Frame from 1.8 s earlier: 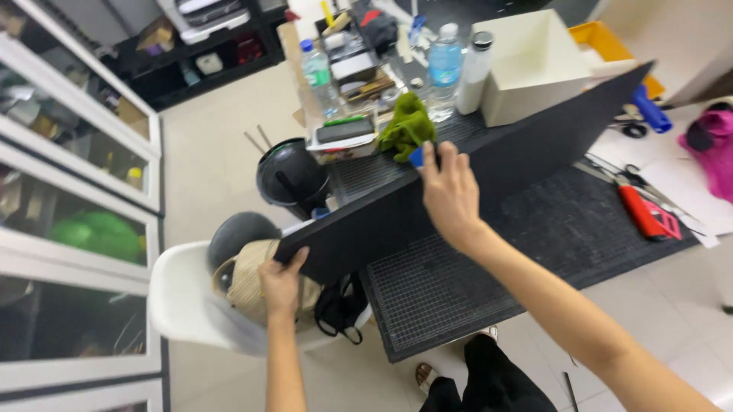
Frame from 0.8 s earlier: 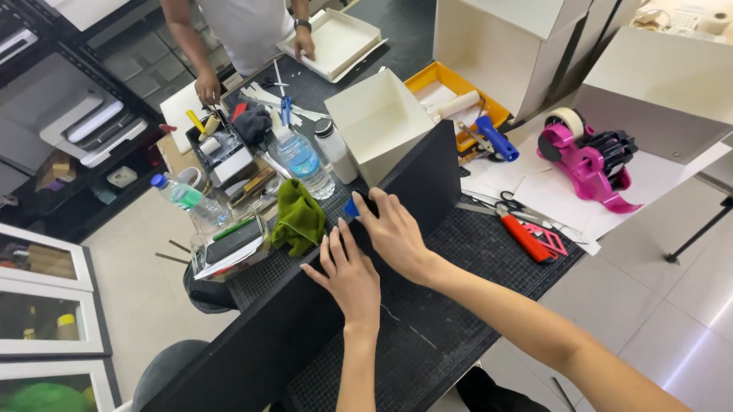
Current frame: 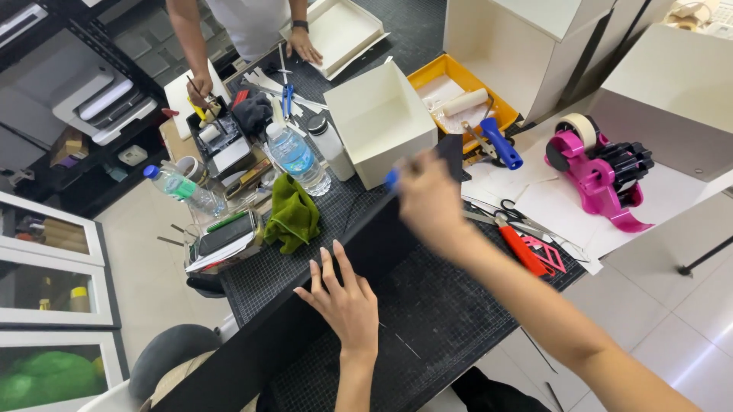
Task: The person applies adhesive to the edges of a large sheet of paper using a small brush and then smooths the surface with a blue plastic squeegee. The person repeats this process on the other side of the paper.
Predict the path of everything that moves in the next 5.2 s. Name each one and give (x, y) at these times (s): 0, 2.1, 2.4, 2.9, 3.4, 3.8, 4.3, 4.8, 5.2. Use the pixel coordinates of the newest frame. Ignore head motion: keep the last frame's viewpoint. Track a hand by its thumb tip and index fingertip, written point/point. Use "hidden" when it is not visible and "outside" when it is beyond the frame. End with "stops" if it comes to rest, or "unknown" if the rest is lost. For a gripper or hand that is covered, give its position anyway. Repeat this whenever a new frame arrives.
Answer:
large black-covered board with grey panels: (326, 292) hidden hidden hidden (349, 261) (342, 257) (338, 274) (334, 275) (318, 286)
blue plastic squeegee: (396, 179) hidden hidden hidden hidden hidden hidden (464, 229) (464, 229)

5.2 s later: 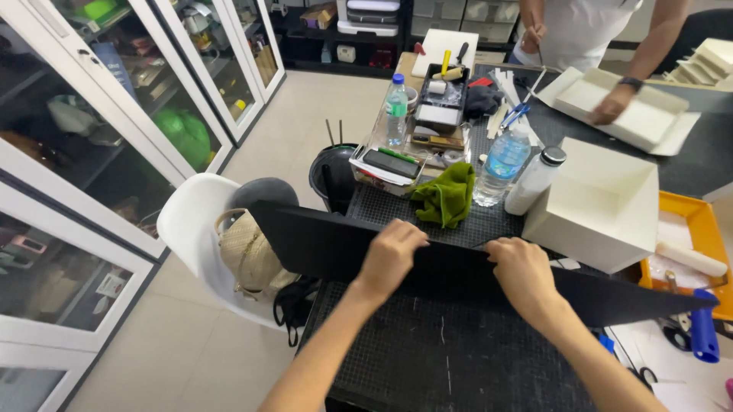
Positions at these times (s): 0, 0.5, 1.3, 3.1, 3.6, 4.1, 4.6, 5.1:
large black-covered board with grey panels: (458, 272) (444, 273) (427, 268) (380, 341) (354, 380) (410, 379) (415, 342) (415, 345)
blue plastic squeegee: (604, 343) (604, 343) (604, 343) (604, 343) (604, 343) (604, 343) (604, 343) (614, 358)
left hand: (425, 240)/(425, 242) (387, 236)/(387, 240) (335, 227)/(334, 229) unknown
right hand: (493, 260)/(494, 262) (456, 251)/(457, 253) (398, 244)/(391, 247) (516, 376)/(573, 381) (402, 264)/(409, 245) outside (596, 383)/(614, 371) (621, 369)/(622, 366)

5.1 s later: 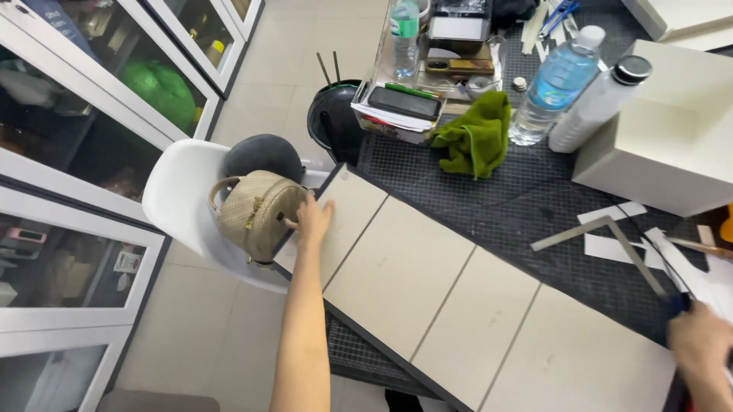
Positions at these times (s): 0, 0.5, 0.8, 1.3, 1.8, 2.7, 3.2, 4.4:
large black-covered board with grey panels: (444, 306) (470, 312) (474, 317) (474, 317) (474, 317) (474, 317) (474, 317) (403, 277)
blue plastic squeegee: (679, 306) (418, 182) (379, 169) (395, 187) (416, 215) (500, 239) (463, 212) (465, 230)
left hand: (335, 202)/(312, 191) (410, 223)/(370, 196) (411, 226)/(370, 198) (405, 234)/(369, 199) (416, 236)/(371, 196) (415, 236)/(371, 198) (414, 235)/(370, 198) (417, 271)/(385, 232)
right hand: (681, 313)/(681, 310) (430, 193)/(426, 179) (389, 183)/(381, 170) (409, 204)/(399, 191) (434, 232)/(422, 217) (505, 268)/(492, 249) (472, 220)/(457, 214) (477, 249)/(463, 232)

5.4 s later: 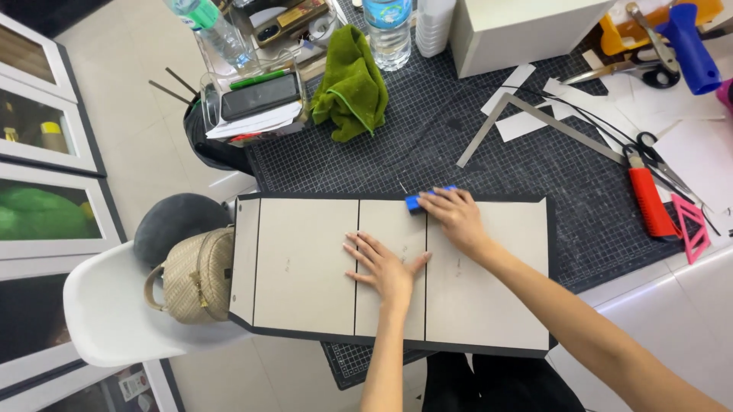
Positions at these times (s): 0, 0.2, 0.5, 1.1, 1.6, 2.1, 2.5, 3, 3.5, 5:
blue plastic squeegee: (426, 200) (436, 230) (470, 217) (517, 200) (516, 204) (546, 210) (415, 214) (559, 211) (399, 209) (431, 252)
left hand: (430, 258)/(362, 235) (431, 257)/(360, 234) (428, 257)/(360, 234) (429, 255)/(360, 234) (402, 226)/(361, 238) (404, 226)/(362, 237) (405, 226)/(362, 235) (402, 224)/(363, 235) (424, 239)/(383, 246) (401, 269)/(379, 262)
right hand: (441, 210)/(420, 204) (456, 224)/(436, 221) (482, 222)/(463, 219) (537, 212)/(518, 207) (518, 206)/(506, 197) (546, 207)/(527, 215) (419, 205)/(406, 216) (564, 211)/(545, 216) (406, 208)/(389, 211) (433, 246)/(426, 250)

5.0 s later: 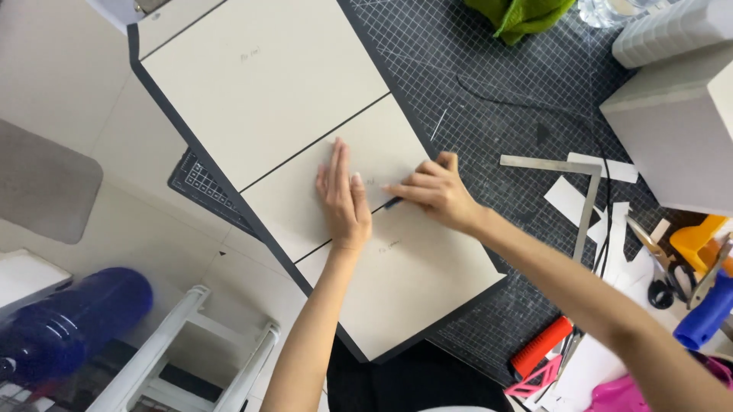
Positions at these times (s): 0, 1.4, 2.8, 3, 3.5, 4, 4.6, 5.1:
large black-covered board with grey panels: (317, 144) (317, 144) (331, 205) (331, 209) (328, 205) stops
blue plastic squeegee: (395, 200) (394, 88) (427, 152) (425, 142) (420, 126) (345, 73) (303, 17) (260, 46)
left hand: (357, 180)/(348, 149) (374, 183)/(370, 146) (419, 232)/(420, 224) (432, 231)/(412, 199) (380, 180)/(355, 149) (370, 166)/(336, 129) stops
right hand: (403, 199)/(394, 193) (389, 90)/(393, 76) (432, 165)/(412, 165) (427, 156)/(410, 156) (421, 135)/(413, 118) (352, 86)/(341, 69) (301, 19)/(294, 3) (256, 46)/(248, 33)

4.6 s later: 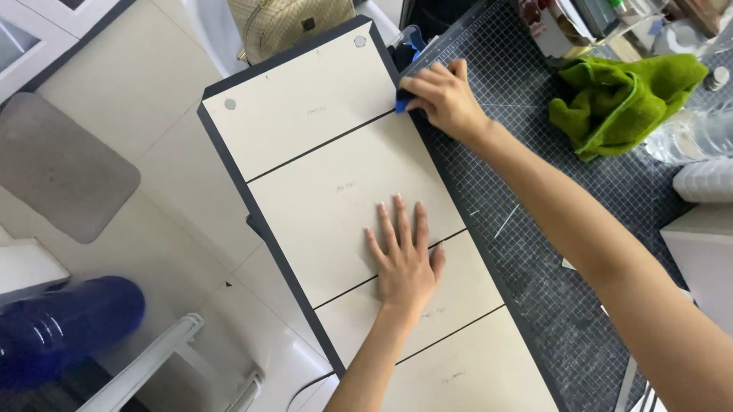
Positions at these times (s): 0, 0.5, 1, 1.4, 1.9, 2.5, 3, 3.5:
large black-covered board with grey panels: (391, 269) (391, 269) (399, 260) (446, 282) stops
blue plastic squeegee: (405, 101) (362, 116) (534, 178) (518, 161) (501, 138) (494, 35) (487, 125) (558, 409)
left hand: (441, 242)/(419, 202) (441, 243)/(419, 202) (268, 148)/(230, 123) (382, 145)/(368, 101) (430, 148)/(413, 111) (433, 148)/(416, 110) (429, 146)/(413, 110) (422, 148)/(405, 112)
right hand: (402, 102)/(401, 89) (358, 116)/(354, 104) (528, 180)/(543, 155) (533, 171)/(521, 159) (518, 143)/(500, 135) (490, 41)/(502, 15) (516, 134)/(492, 122) outside/(548, 409)

